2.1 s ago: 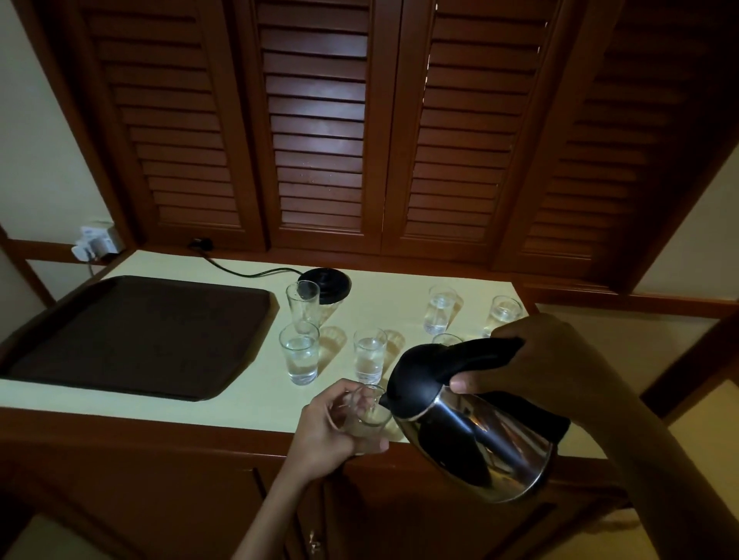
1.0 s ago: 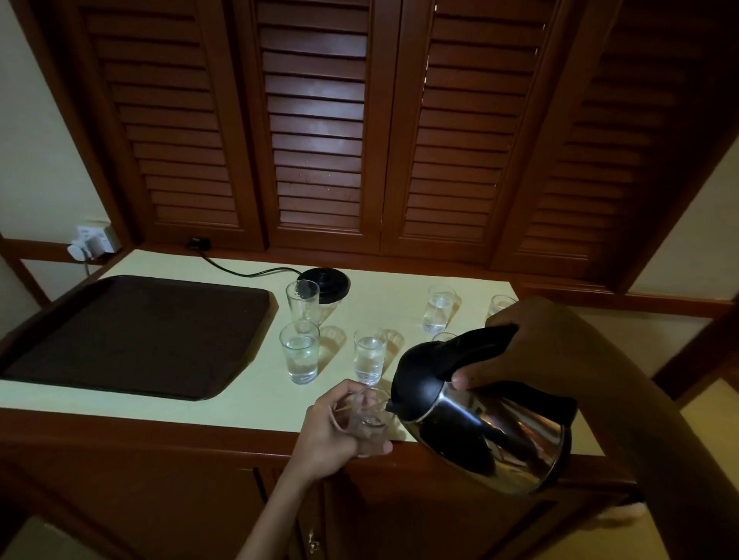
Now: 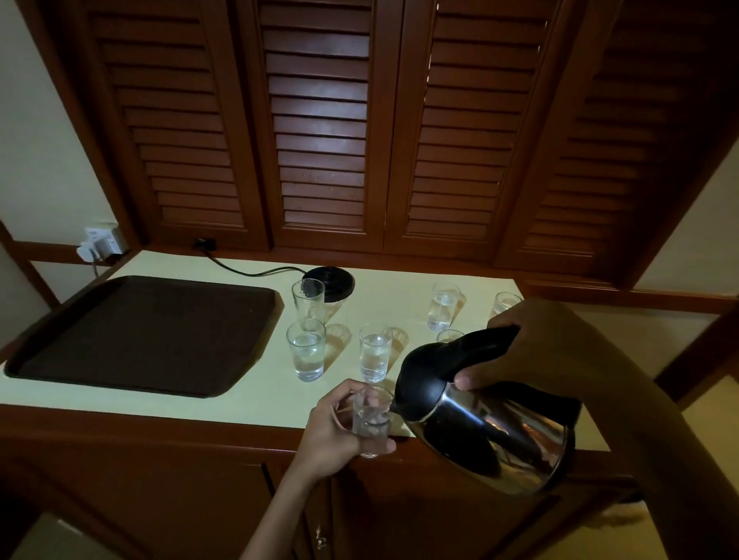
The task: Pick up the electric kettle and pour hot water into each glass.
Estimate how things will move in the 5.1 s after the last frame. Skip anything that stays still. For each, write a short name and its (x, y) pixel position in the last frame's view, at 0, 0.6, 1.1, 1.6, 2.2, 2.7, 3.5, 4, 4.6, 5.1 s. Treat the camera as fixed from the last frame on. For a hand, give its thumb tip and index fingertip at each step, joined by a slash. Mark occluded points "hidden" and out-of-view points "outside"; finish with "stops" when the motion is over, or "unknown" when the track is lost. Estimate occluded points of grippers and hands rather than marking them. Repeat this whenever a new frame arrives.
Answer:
steel electric kettle with black lid and handle: (484, 416) (482, 417) (484, 413) (527, 389) (533, 378) (522, 374) (480, 375) (481, 375) (499, 370) (501, 382)
small clear drinking glass: (372, 421) (371, 421) (373, 407) (382, 279) (388, 297) stops
clear drinking glass: (309, 301) (309, 301) (309, 301) (309, 301) (309, 301) (309, 301) (316, 299) (338, 265) (384, 343) (388, 381)
left hand: (390, 451)/(371, 406) (387, 452)/(370, 404) (395, 438)/(373, 388) (402, 294)/(380, 263) (383, 299)/(379, 288) (396, 308)/(383, 273) (325, 323)/(319, 305) (354, 286)/(343, 247) (400, 380)/(391, 329) (405, 420)/(398, 369)
right hand: (451, 381)/(496, 370) (452, 380)/(498, 370) (496, 372)/(519, 370) (557, 355)/(571, 349) (563, 345)/(573, 340) (548, 342)/(561, 340) (500, 345)/(523, 346) (505, 343)/(522, 346) (525, 332)/(538, 336) (476, 343)/(512, 337)

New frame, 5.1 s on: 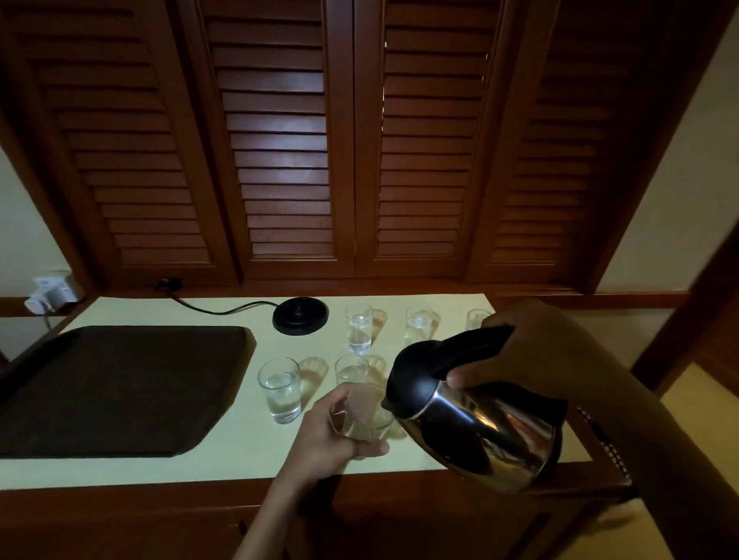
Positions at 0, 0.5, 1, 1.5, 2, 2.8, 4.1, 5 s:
steel electric kettle with black lid and handle: (473, 413) (476, 420) (478, 419) (481, 423) (481, 429) (480, 432) (471, 417) (441, 377)
clear drinking glass: (365, 418) (369, 433) (371, 435) (371, 439) (368, 442) (366, 446) (288, 311) (289, 338)
left hand: (387, 457)/(375, 403) (389, 472)/(378, 417) (391, 477)/(381, 418) (391, 479)/(378, 422) (386, 482)/(375, 425) (388, 485)/(375, 425) (307, 329)/(290, 294) (258, 344)/(267, 284)
right hand: (445, 376)/(480, 365) (435, 392)/(474, 374) (436, 395)/(468, 374) (435, 398)/(472, 376) (433, 405)/(473, 383) (433, 407)/(474, 384) (490, 380)/(511, 378) (473, 338)/(486, 335)

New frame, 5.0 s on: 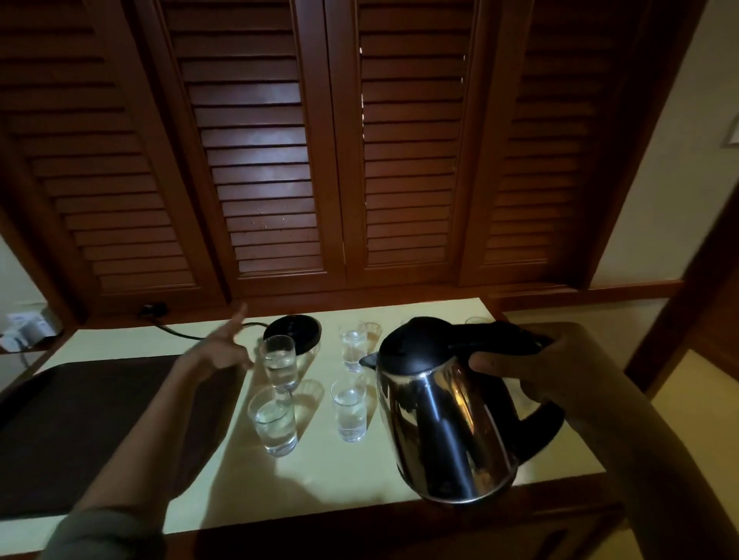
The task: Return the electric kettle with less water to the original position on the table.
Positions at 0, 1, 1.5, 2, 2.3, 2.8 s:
steel electric kettle with black lid and handle: (446, 410) (274, 288) (274, 297) (282, 301) stops
left hand: (248, 374)/(255, 309) (267, 261)/(266, 255) (273, 272)/(268, 262) (283, 277)/(277, 263) (272, 283)/(269, 265) (275, 291)/(273, 271)
right hand: (478, 368)/(490, 358) (287, 269)/(304, 271) (297, 282)/(314, 284) (315, 288)/(315, 282) (312, 296)/(317, 291) (313, 301)/(318, 293)

